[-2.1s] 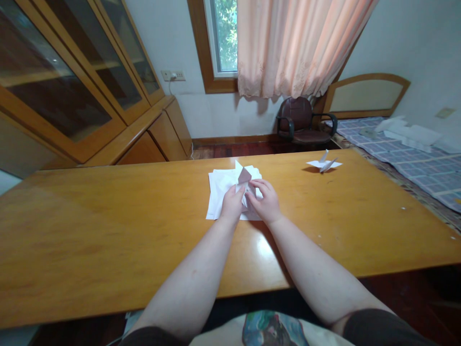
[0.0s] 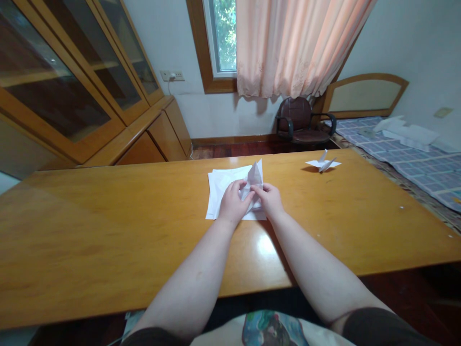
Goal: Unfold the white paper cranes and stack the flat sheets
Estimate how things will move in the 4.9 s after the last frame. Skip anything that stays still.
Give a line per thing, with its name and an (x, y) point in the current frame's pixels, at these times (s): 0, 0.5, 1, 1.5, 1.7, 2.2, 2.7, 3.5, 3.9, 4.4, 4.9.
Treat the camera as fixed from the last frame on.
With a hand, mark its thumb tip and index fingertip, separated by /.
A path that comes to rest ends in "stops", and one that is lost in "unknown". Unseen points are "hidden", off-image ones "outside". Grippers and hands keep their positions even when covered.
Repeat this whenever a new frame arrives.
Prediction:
white paper crane: (253, 185) (251, 187) (252, 185) (249, 185) (248, 185) (248, 185) (249, 181) (247, 189) stops
left hand: (252, 192)/(247, 183) (244, 188)/(245, 183) (248, 189)/(245, 185) (239, 189)/(238, 186) (238, 188)/(236, 185) (234, 189)/(238, 184) (253, 191)/(246, 181) (229, 181)/(229, 187) (228, 180)/(229, 184) (230, 180)/(230, 184) (213, 180)/(215, 183)
right hand: (252, 187)/(253, 191) (252, 187)/(251, 190) (252, 187)/(251, 187) (253, 188)/(255, 195) (251, 190)/(252, 194) (254, 187)/(252, 186) (256, 190)/(248, 189) (266, 182)/(261, 185) (258, 185)/(252, 181) (252, 191)/(250, 190) (268, 182)/(266, 181)

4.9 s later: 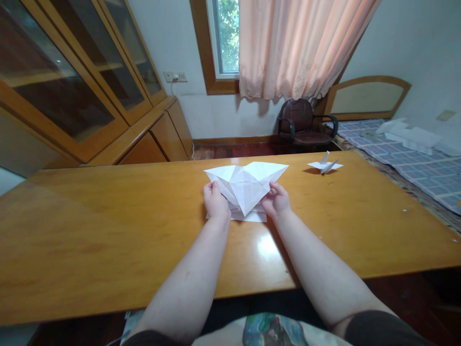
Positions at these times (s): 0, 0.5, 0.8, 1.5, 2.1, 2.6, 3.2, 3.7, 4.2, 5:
white paper crane: (246, 188) (247, 195) (249, 198) (246, 197) (231, 185) (225, 182) (237, 188) (219, 178) stops
white paper crane: (326, 166) (326, 166) (326, 166) (326, 166) (326, 166) (326, 166) (326, 166) (326, 166) (325, 164) (252, 191)
left hand: (215, 181)/(217, 183) (227, 175)/(228, 178) (230, 181)/(234, 180) (217, 180)/(215, 178) (219, 184)/(216, 173) (238, 194)/(231, 181) (234, 182)/(230, 172) (242, 206)/(238, 189) (239, 203)/(235, 188) (256, 200)/(242, 175)
right hand: (270, 183)/(268, 182) (260, 182)/(240, 194) (254, 184)/(238, 193) (259, 185)/(265, 174) (252, 176)/(250, 170) (234, 183)/(233, 175) (243, 197)/(247, 180) (265, 189)/(269, 180) (331, 164)/(334, 165) (259, 186)/(258, 189)

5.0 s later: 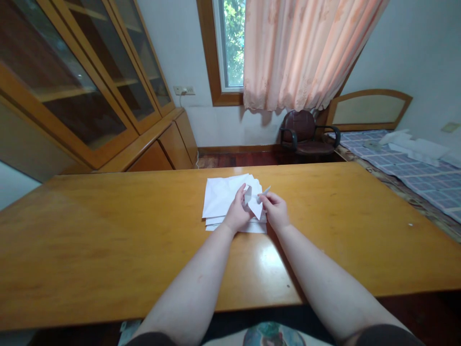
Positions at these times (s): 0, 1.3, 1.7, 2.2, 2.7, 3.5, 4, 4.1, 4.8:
white paper crane: (254, 201) (255, 204) (254, 205) (251, 208) (250, 205) (256, 191) (259, 194) stops
left hand: (258, 210)/(244, 185) (244, 195)/(246, 190) (243, 194)/(244, 189) (242, 195)/(240, 190) (245, 195)/(241, 191) (237, 190)/(235, 190) (254, 206)/(253, 194) (258, 209)/(252, 190) (247, 203)/(251, 201)
right hand: (261, 196)/(260, 199) (260, 200)/(258, 206) (258, 200)/(257, 208) (255, 205)/(254, 209) (254, 207)/(255, 212) (271, 191)/(270, 193) (271, 191)/(269, 191) (268, 193)/(266, 192) (265, 196)/(266, 197)

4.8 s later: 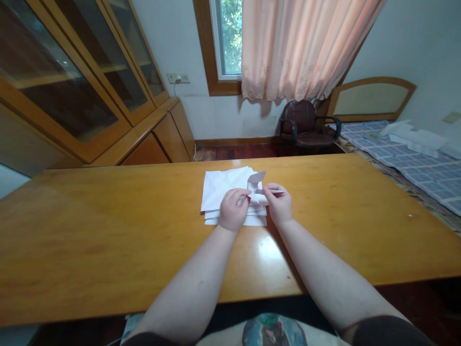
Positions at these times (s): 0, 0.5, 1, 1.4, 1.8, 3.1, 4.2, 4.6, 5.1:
white paper crane: (256, 189) (244, 182) (247, 194) (251, 195) (251, 195) (262, 192) (264, 192) (254, 194) (254, 194)
left hand: (246, 197)/(250, 195) (237, 186)/(233, 185) (241, 186)/(241, 185) (250, 192)/(243, 189) (247, 192)/(242, 190) (255, 200)/(255, 193) (254, 201)/(256, 197) (242, 190)/(243, 189) (247, 193)/(246, 193)
right hand: (265, 189)/(266, 191) (260, 190)/(265, 184) (252, 200)/(254, 202) (257, 192)/(258, 189) (257, 192)/(262, 188) (261, 193)/(265, 189) (265, 192)/(265, 187) (263, 191)/(264, 196) (260, 193)/(261, 196)

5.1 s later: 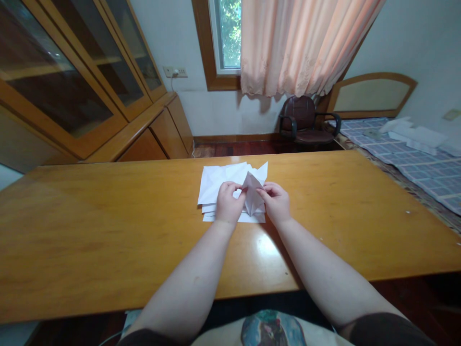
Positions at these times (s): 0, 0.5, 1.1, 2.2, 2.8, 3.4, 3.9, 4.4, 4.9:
left hand: (245, 190)/(244, 189) (240, 189)/(234, 188) (250, 193)/(247, 186) (243, 192)/(245, 188) (243, 191)/(244, 193) (241, 192)/(243, 190) (247, 195)/(249, 192) (241, 196)/(247, 181) (236, 190)/(239, 181)
right hand: (258, 190)/(260, 192) (265, 189)/(263, 186) (252, 194)/(253, 188) (255, 190)/(256, 194) (262, 188)/(264, 179) (265, 190)/(268, 182) (260, 189)/(265, 183) (261, 194)/(261, 183) (262, 192)/(258, 189)

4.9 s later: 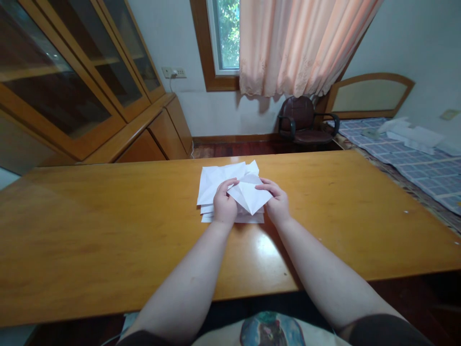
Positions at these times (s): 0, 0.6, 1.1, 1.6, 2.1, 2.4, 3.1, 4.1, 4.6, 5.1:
white paper crane: (250, 193) (247, 193) (251, 197) (251, 198) (256, 197) (261, 186) (259, 189) (255, 186) (250, 184) (256, 181)
left hand: (235, 191)/(237, 182) (239, 186)/(234, 185) (243, 189)/(244, 189) (242, 189)/(236, 175) (230, 187)/(231, 181) (234, 192)/(235, 184) (248, 195)/(245, 188) (251, 195)/(248, 187) (250, 195)/(243, 189) (251, 199)/(255, 192)
right hand: (260, 193)/(257, 189) (277, 187)/(267, 174) (268, 182)/(257, 179) (267, 185)/(266, 186) (278, 178)/(271, 181) (276, 179)/(276, 179) (268, 185)/(269, 185) (263, 190)/(266, 185) (256, 191)/(260, 185) (258, 189)/(260, 188)

